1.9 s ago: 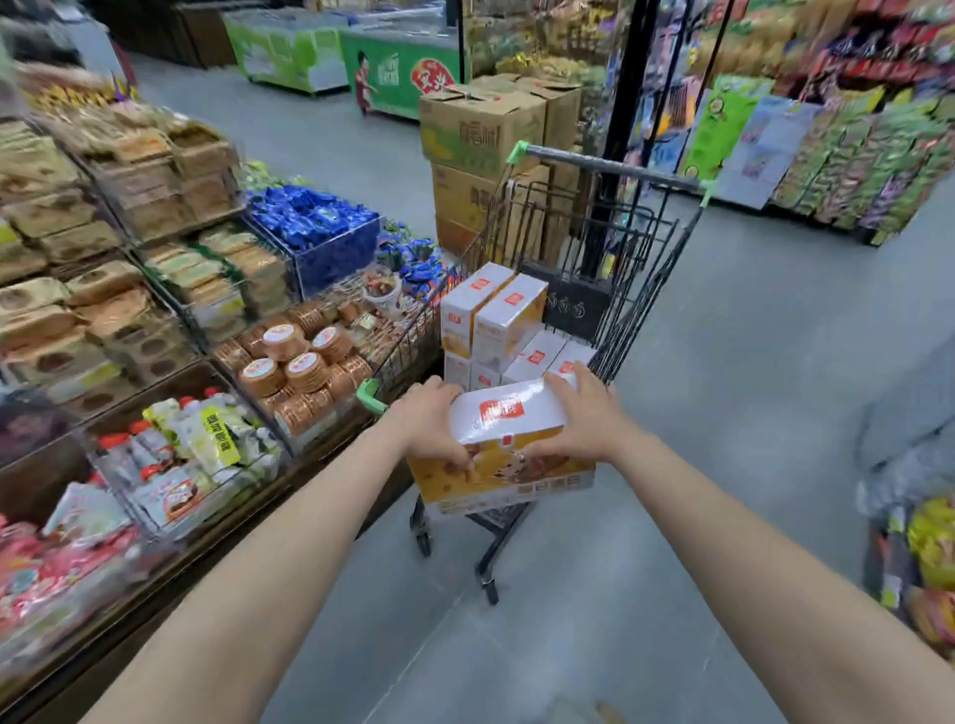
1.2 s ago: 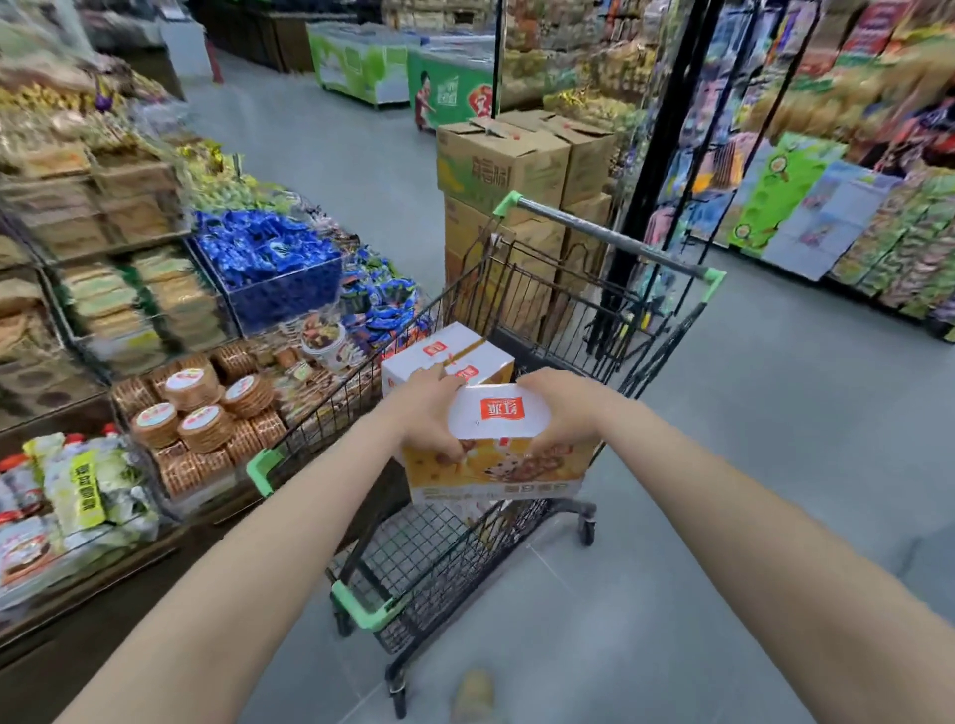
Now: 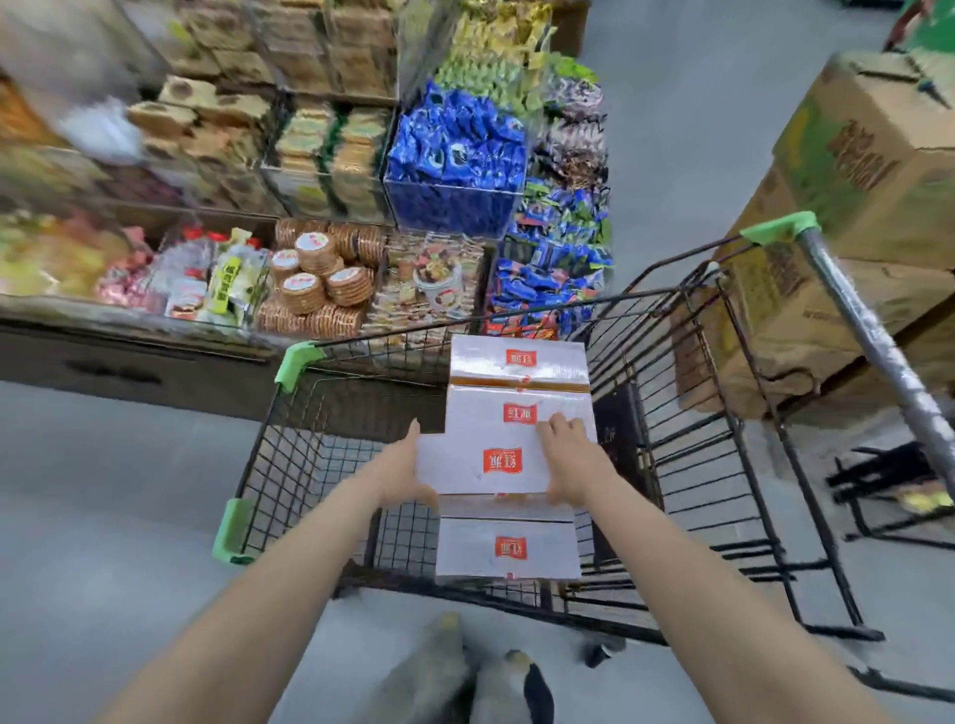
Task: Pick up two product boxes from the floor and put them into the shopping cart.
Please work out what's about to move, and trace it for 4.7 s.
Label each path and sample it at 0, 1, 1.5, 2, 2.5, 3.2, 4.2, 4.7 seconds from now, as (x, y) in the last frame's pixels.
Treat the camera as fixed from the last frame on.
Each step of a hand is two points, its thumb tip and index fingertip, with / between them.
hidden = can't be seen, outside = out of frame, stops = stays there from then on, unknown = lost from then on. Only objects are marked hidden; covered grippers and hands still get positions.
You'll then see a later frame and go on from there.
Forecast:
yellow and white snack box: (495, 467) (523, 485) stops
left hand: (442, 496)/(413, 413) (350, 484)/(327, 453) outside outside outside outside outside outside
right hand: (541, 480)/(541, 424) (440, 421)/(440, 403) outside/(3, 479) outside outside outside outside outside

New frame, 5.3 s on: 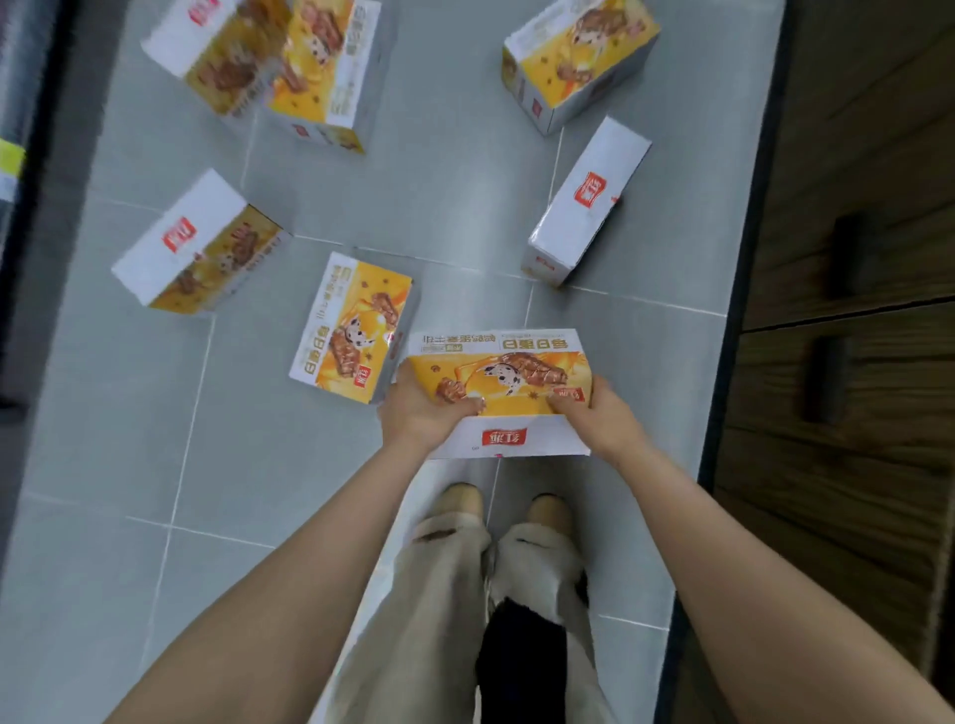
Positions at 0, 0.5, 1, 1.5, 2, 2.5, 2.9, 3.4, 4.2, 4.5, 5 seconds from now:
yellow and white snack box: (500, 391) (784, 318) hidden hidden hidden hidden hidden hidden hidden hidden hidden
left hand: (492, 400)/(430, 366) outside/(718, 122) unknown
right hand: (552, 390)/(571, 382) outside unknown

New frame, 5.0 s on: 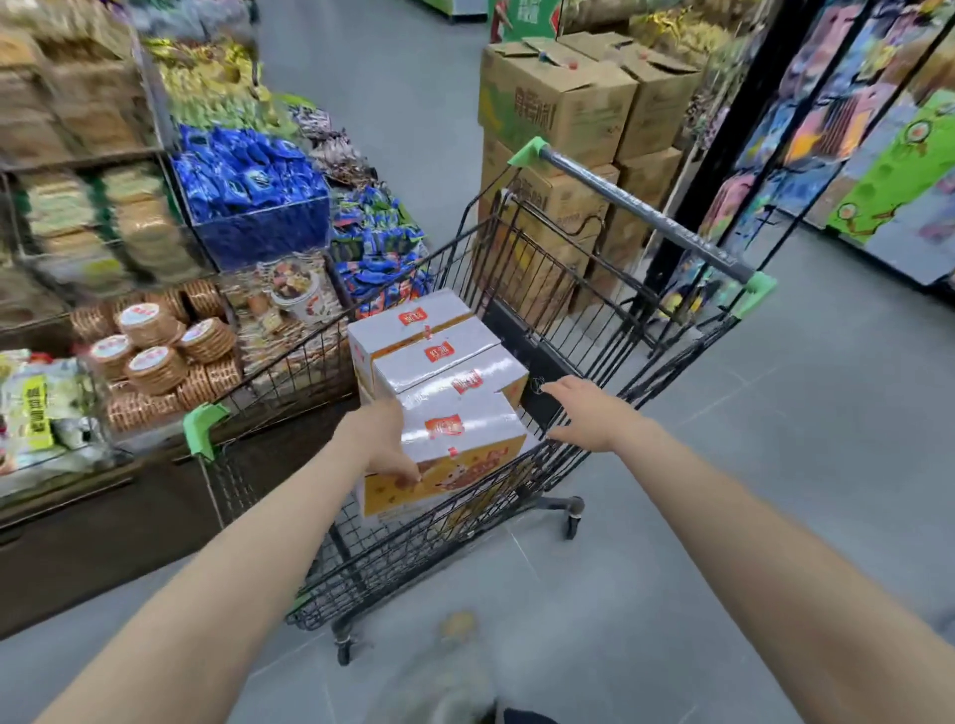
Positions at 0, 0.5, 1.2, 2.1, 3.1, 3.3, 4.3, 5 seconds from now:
yellow and white snack box: (443, 449) (466, 446) (487, 427) (503, 414) hidden hidden hidden hidden
left hand: (425, 476)/(402, 414) (445, 471)/(424, 416) (474, 465)/(396, 447) (491, 453)/(429, 430) outside outside unknown
right hand: (546, 428)/(540, 377) (522, 388)/(511, 366) (523, 396)/(523, 386) (547, 387)/(543, 383) (67, 606)/(64, 583) outside unknown

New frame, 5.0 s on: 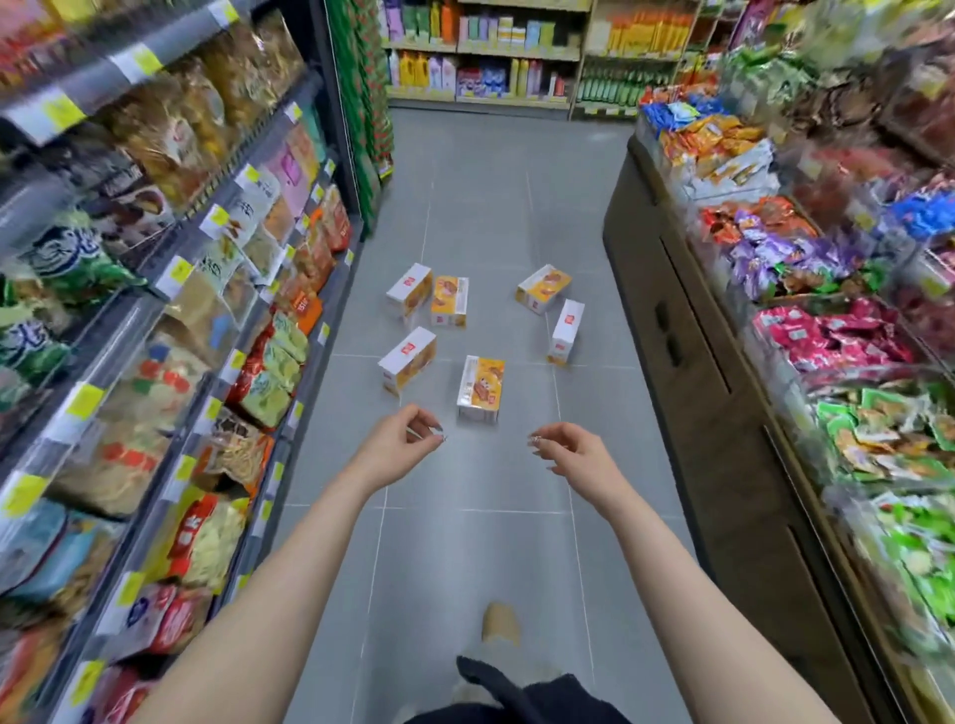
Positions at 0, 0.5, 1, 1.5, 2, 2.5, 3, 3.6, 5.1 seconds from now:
yellow and white snack box: (480, 388) (480, 388) (480, 388) (480, 388) (480, 387) (485, 365) (507, 244) (540, 114) (612, 414)
left hand: (440, 437)/(437, 431) (405, 318)/(401, 315) (431, 243)/(428, 244) (466, 286)/(464, 288) (467, 373)/(462, 370) (479, 356)/(471, 344) (500, 232)/(492, 230) (521, 112)/(524, 110) (584, 373)/(660, 379)
right hand: (536, 443)/(531, 441) (483, 299)/(482, 295) (494, 252)/(494, 251) (509, 283)/(508, 283) (490, 367)/(503, 369) (492, 348)/(498, 343) (510, 224)/(525, 221) (534, 95)/(560, 55) (587, 387)/(657, 404)

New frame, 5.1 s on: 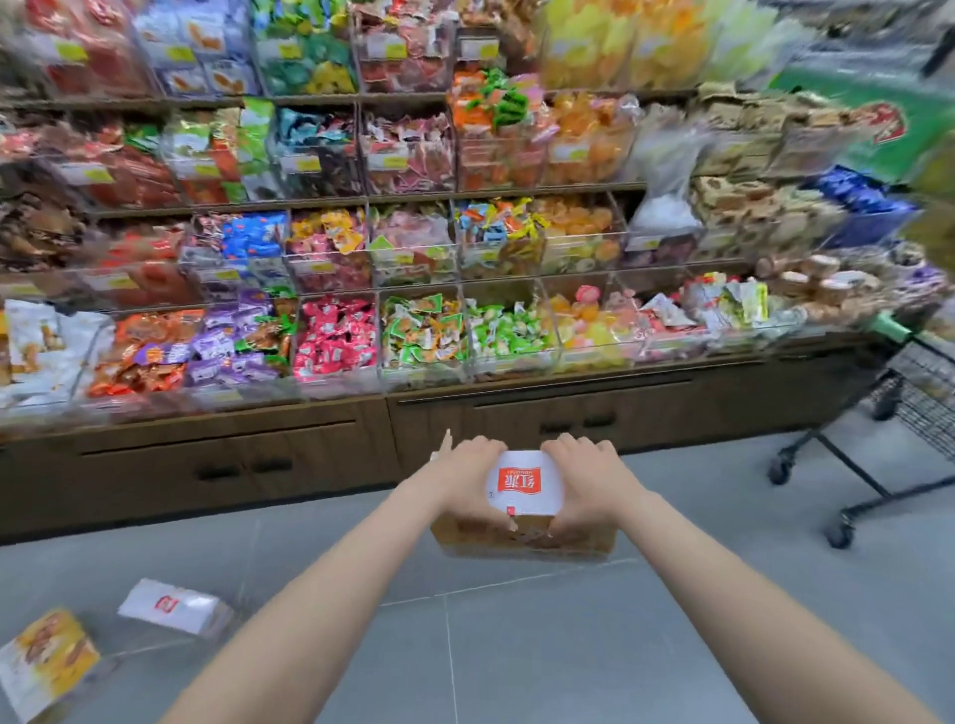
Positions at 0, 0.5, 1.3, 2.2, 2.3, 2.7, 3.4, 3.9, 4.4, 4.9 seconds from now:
yellow and white snack box: (522, 505) (735, 487) (936, 399) outside outside outside (954, 313) (929, 333) outside hidden
left hand: (517, 525)/(506, 451) (719, 494)/(724, 451) (933, 397)/(943, 372) outside outside outside (905, 317)/(877, 306) (896, 316)/(873, 302) (921, 319)/(890, 318) outside/(949, 359)
right hand: (535, 522)/(544, 455) (749, 501)/(753, 445) outside outside outside outside outside/(926, 305) (935, 341)/(903, 324) (944, 304)/(922, 301) (950, 324)/(915, 322)

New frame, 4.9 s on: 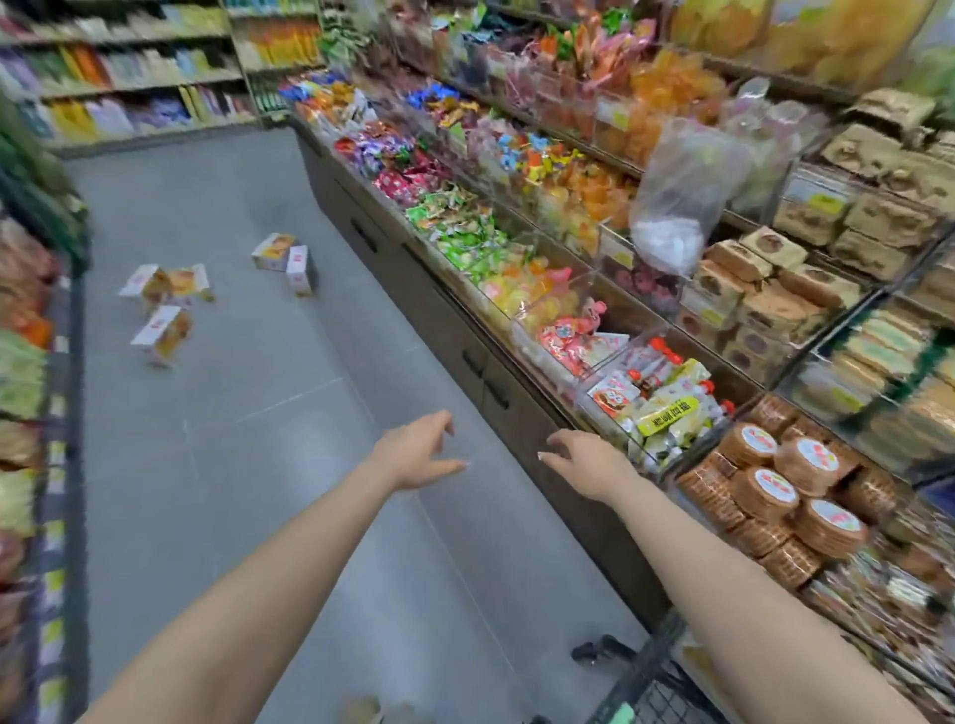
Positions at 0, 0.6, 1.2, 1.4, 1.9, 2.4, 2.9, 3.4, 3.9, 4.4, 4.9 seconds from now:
yellow and white snack box: (163, 333) (163, 333) (163, 333) (163, 333) (163, 333) (163, 333) (163, 333) (166, 331) (171, 330) (132, 234) (135, 183)
left hand: (468, 462)/(448, 435) (194, 367)/(186, 358) (127, 264)/(119, 265) (112, 248)/(104, 249) (73, 192)/(68, 195) (65, 178)/(59, 183) (72, 231)/(58, 239) (152, 316)/(124, 315) (150, 314)/(131, 314) (101, 207)/(87, 203) (108, 146)/(96, 144)
right hand: (538, 455)/(549, 439) (275, 352)/(286, 345) (206, 232)/(216, 239) (184, 215)/(191, 222) (132, 172)/(133, 167) (122, 155)/(116, 153) (106, 194)/(97, 195) (159, 296)/(140, 298) (163, 297)/(137, 296) (112, 195)/(95, 193) (110, 146)/(110, 138)

